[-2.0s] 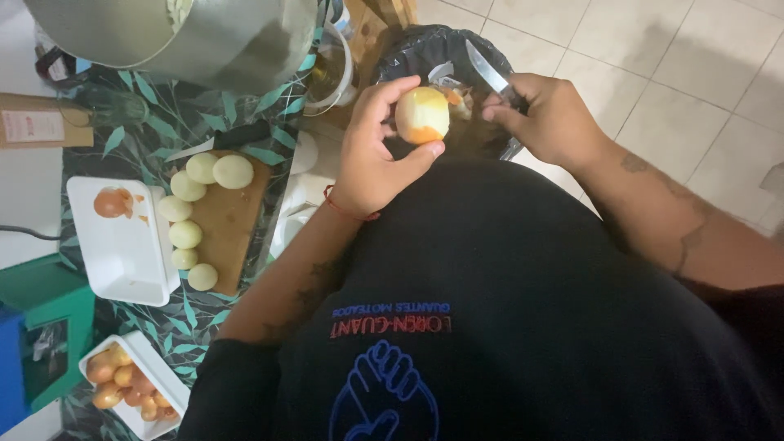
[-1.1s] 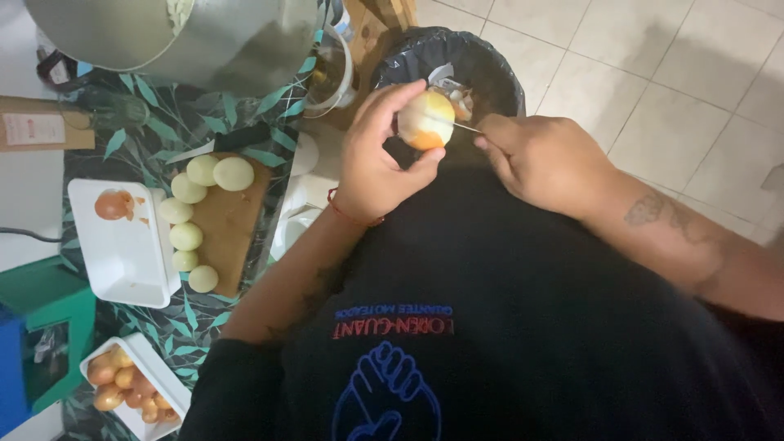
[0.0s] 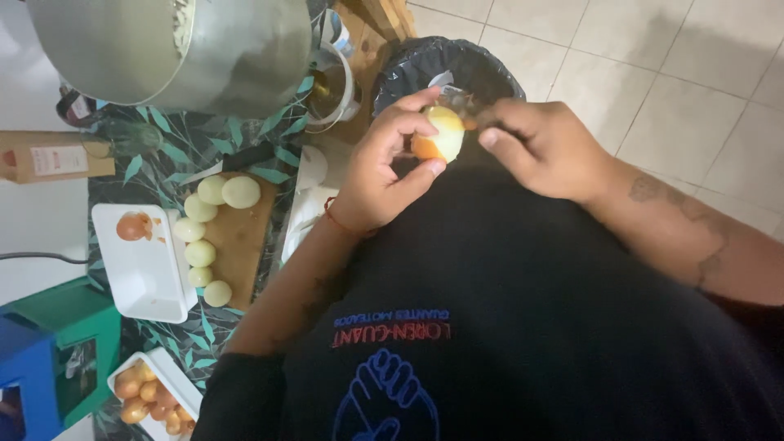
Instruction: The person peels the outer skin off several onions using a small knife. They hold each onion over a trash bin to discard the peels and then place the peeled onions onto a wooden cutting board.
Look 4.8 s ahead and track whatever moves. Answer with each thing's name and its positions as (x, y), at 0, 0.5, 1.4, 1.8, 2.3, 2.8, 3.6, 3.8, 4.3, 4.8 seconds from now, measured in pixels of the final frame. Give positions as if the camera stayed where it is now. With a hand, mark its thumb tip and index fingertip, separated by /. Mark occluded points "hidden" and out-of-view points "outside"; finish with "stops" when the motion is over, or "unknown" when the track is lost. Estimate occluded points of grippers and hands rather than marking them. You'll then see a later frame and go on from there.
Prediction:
yellow onion: (439, 135) (468, 121) (464, 101) (467, 105) (476, 108) (524, 83) (444, 158) (351, 173) (227, 236) (224, 217)
small paring knife: (472, 113) (488, 58) (489, 58) (484, 64) (478, 71) (541, 57) (460, 102) (443, 111) hidden hidden
left hand: (441, 162)/(435, 134) (458, 151)/(461, 139) (445, 131)/(436, 136) (440, 150)/(435, 150) (430, 172)/(434, 171) (440, 142)/(424, 152) (434, 196)/(424, 149) (358, 208)/(325, 157) (226, 246)/(204, 235) (216, 224)/(204, 213)
right hand: (484, 129)/(482, 136) (461, 119)/(470, 99) (462, 115)/(468, 95) (478, 79)/(469, 91) (508, 81)/(460, 115) (555, 59)/(499, 93) (455, 164)/(449, 153) (431, 145)/(439, 147) (412, 177)/(442, 185) (407, 204)/(429, 199)

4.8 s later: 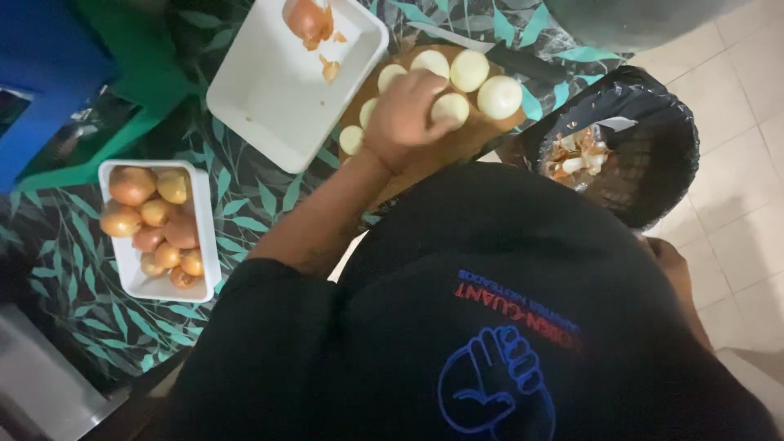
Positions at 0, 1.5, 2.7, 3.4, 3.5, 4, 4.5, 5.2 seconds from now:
yellow onion: (450, 110) (524, 130) stops
yellow onion: (307, 18) outside outside outside outside outside outside outside
left hand: (459, 117)/(446, 93) outside outside outside outside outside outside outside
right hand: (638, 240)/(638, 245) outside outside outside outside outside outside outside

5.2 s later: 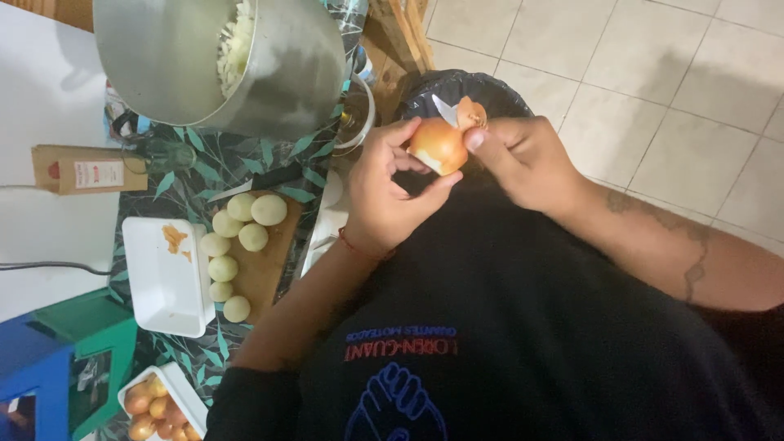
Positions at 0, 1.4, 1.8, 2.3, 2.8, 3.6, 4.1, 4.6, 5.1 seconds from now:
yellow onion: (437, 147) (407, 143) (415, 150) (399, 149) (413, 152) (455, 153) (472, 132) (462, 131) (464, 128)
small paring knife: (448, 114) (452, 135) (444, 154) (455, 154) (453, 154) (486, 111) (511, 77) (505, 82) (503, 79)
left hand: (454, 178)/(410, 121) (419, 171)/(388, 116) (429, 175)/(400, 121) (413, 173)/(376, 122) (424, 175)/(403, 150) (447, 184)/(458, 168) (455, 175)/(458, 178) (461, 164)/(446, 177) (446, 172)/(444, 182)
right hand: (471, 134)/(493, 173) (476, 140)/(479, 150) (461, 162)/(459, 157) (484, 164)/(483, 162) (479, 168)/(477, 160) (468, 157)/(449, 134) (490, 110)/(477, 128) (479, 120)/(469, 120) (461, 143)/(474, 115)

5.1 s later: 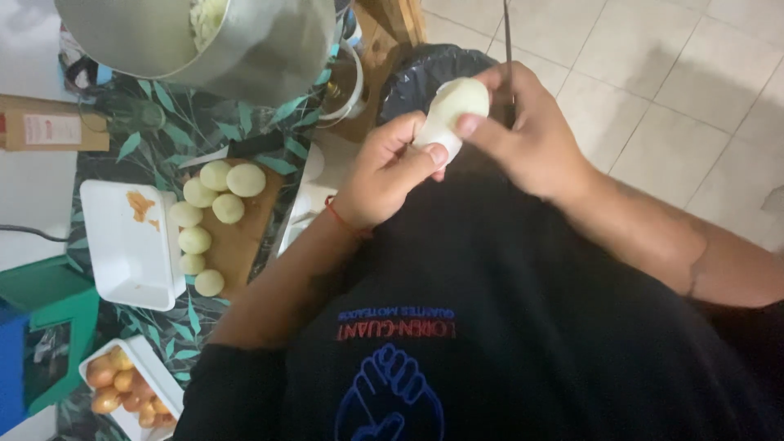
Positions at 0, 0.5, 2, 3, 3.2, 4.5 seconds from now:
yellow onion: (463, 105) (472, 100) (398, 189) (217, 266) (223, 254) (227, 251)
small paring knife: (508, 55) (494, 52) hidden hidden hidden (213, 125)
larger black-handled knife: (233, 151) (233, 151) (233, 151) (238, 144) (237, 146) (512, 247)
white plastic tray: (132, 244) (132, 244) (132, 244) (132, 244) (132, 244) (325, 182)
left hand: (441, 151)/(438, 162) (430, 170)/(421, 180) (407, 211)/(392, 170) (219, 278)/(203, 268) (218, 263)/(211, 254) (297, 231)/(286, 226)
right hand: (459, 121)/(474, 92) (490, 77)/(461, 114) (385, 181)/(410, 187) (247, 150)/(239, 135) (245, 157)/(237, 138) (517, 281)/(527, 273)

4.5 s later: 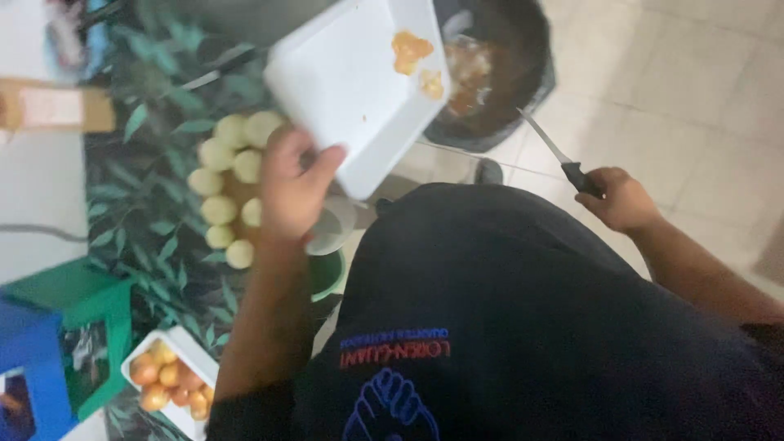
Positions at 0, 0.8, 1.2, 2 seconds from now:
larger black-handled knife: (565, 163) (644, 169) (621, 133) (391, 152)
white plastic tray: (360, 92) (492, 61) (388, 102) (139, 271)
left hand: (340, 148)/(326, 146) (489, 101)/(473, 98) (316, 172)/(320, 176) (139, 298)/(144, 293)
right hand: (578, 196)/(587, 187) (661, 202)/(668, 192) (646, 162)/(645, 149) (386, 179)/(409, 149)

